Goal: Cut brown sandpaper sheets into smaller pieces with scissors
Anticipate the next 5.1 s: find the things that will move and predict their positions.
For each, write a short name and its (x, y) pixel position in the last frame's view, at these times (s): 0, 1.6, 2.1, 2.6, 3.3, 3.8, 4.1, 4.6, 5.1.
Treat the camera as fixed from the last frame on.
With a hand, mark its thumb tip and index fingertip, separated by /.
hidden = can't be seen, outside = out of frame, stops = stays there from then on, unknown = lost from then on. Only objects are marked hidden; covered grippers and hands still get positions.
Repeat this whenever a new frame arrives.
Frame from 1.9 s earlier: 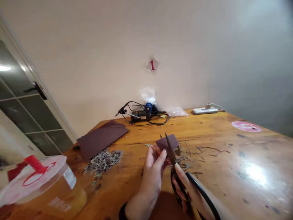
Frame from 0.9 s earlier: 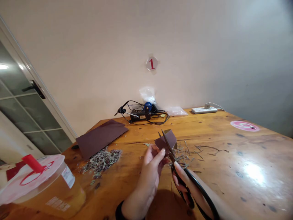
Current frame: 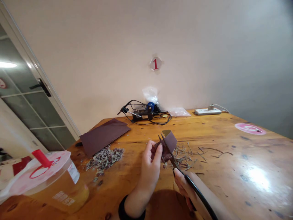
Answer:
black-handled scissors: (174, 163) hidden (178, 165) (190, 158) (200, 155) stops
notched brown sandpaper piece: (168, 144) (170, 151) (170, 151) (171, 159) (174, 169) (172, 166) (174, 168) (171, 168) (171, 168)
small rectangular sandpaper strip: hidden hidden hidden hidden (163, 150) (161, 151) (159, 152) (135, 155) (132, 157)
left hand: (162, 143)/(160, 152) (169, 146)/(165, 151) (169, 147)/(164, 153) (169, 145)/(165, 153) (170, 147)/(169, 154) (155, 140)/(153, 139) (169, 149)/(164, 152) (134, 160)/(135, 160) (144, 146)/(142, 143)

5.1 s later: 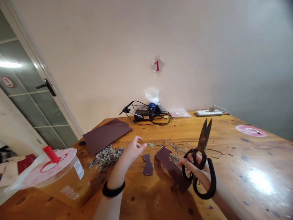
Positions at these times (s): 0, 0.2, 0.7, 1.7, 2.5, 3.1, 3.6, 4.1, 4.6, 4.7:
black-handled scissors: (201, 153) (199, 153) (198, 154) hidden (246, 158) (235, 153) (223, 153) (232, 157) (242, 161) (243, 162)
notched brown sandpaper piece: (172, 167) (172, 167) (169, 159) (168, 138) (171, 134) (172, 133) (185, 141) (192, 148) (199, 155) (194, 152)
left hand: (145, 145)/(143, 142) (167, 166)/(165, 160) (172, 167)/(173, 164) (166, 147)/(166, 136) (160, 146)/(163, 134) (160, 148)/(164, 135) (171, 156)/(177, 141) (163, 145)/(155, 130) (172, 150)/(192, 193) (170, 149)/(191, 195)

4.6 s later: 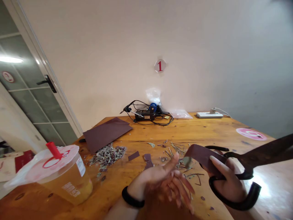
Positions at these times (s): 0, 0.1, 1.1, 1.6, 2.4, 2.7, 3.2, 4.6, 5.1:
black-handled scissors: (245, 163) (246, 163) (209, 154) (201, 156) (189, 158) (188, 158) hidden hidden (188, 154)
notched brown sandpaper piece: (201, 156) (196, 152) (161, 142) (148, 135) (156, 138) (156, 138) (158, 138) (161, 141) (161, 140)
left hand: (174, 149)/(193, 193) (172, 148)/(193, 195) (165, 141)/(174, 159) (152, 132)/(163, 148) (160, 135)/(167, 150) (160, 135)/(167, 149) (162, 136)/(168, 152) (165, 139)/(170, 155) (165, 139)/(170, 154)
right hand: (207, 157)/(210, 156) (203, 161)/(207, 158) (196, 150)/(203, 167) unknown

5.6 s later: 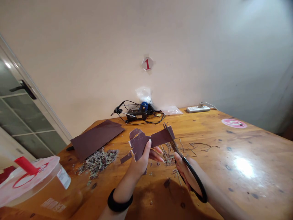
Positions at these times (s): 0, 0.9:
left hand: (152, 139)/(160, 153) (156, 140)/(160, 159)
right hand: (170, 152)/(178, 169) (176, 149)/(181, 171)

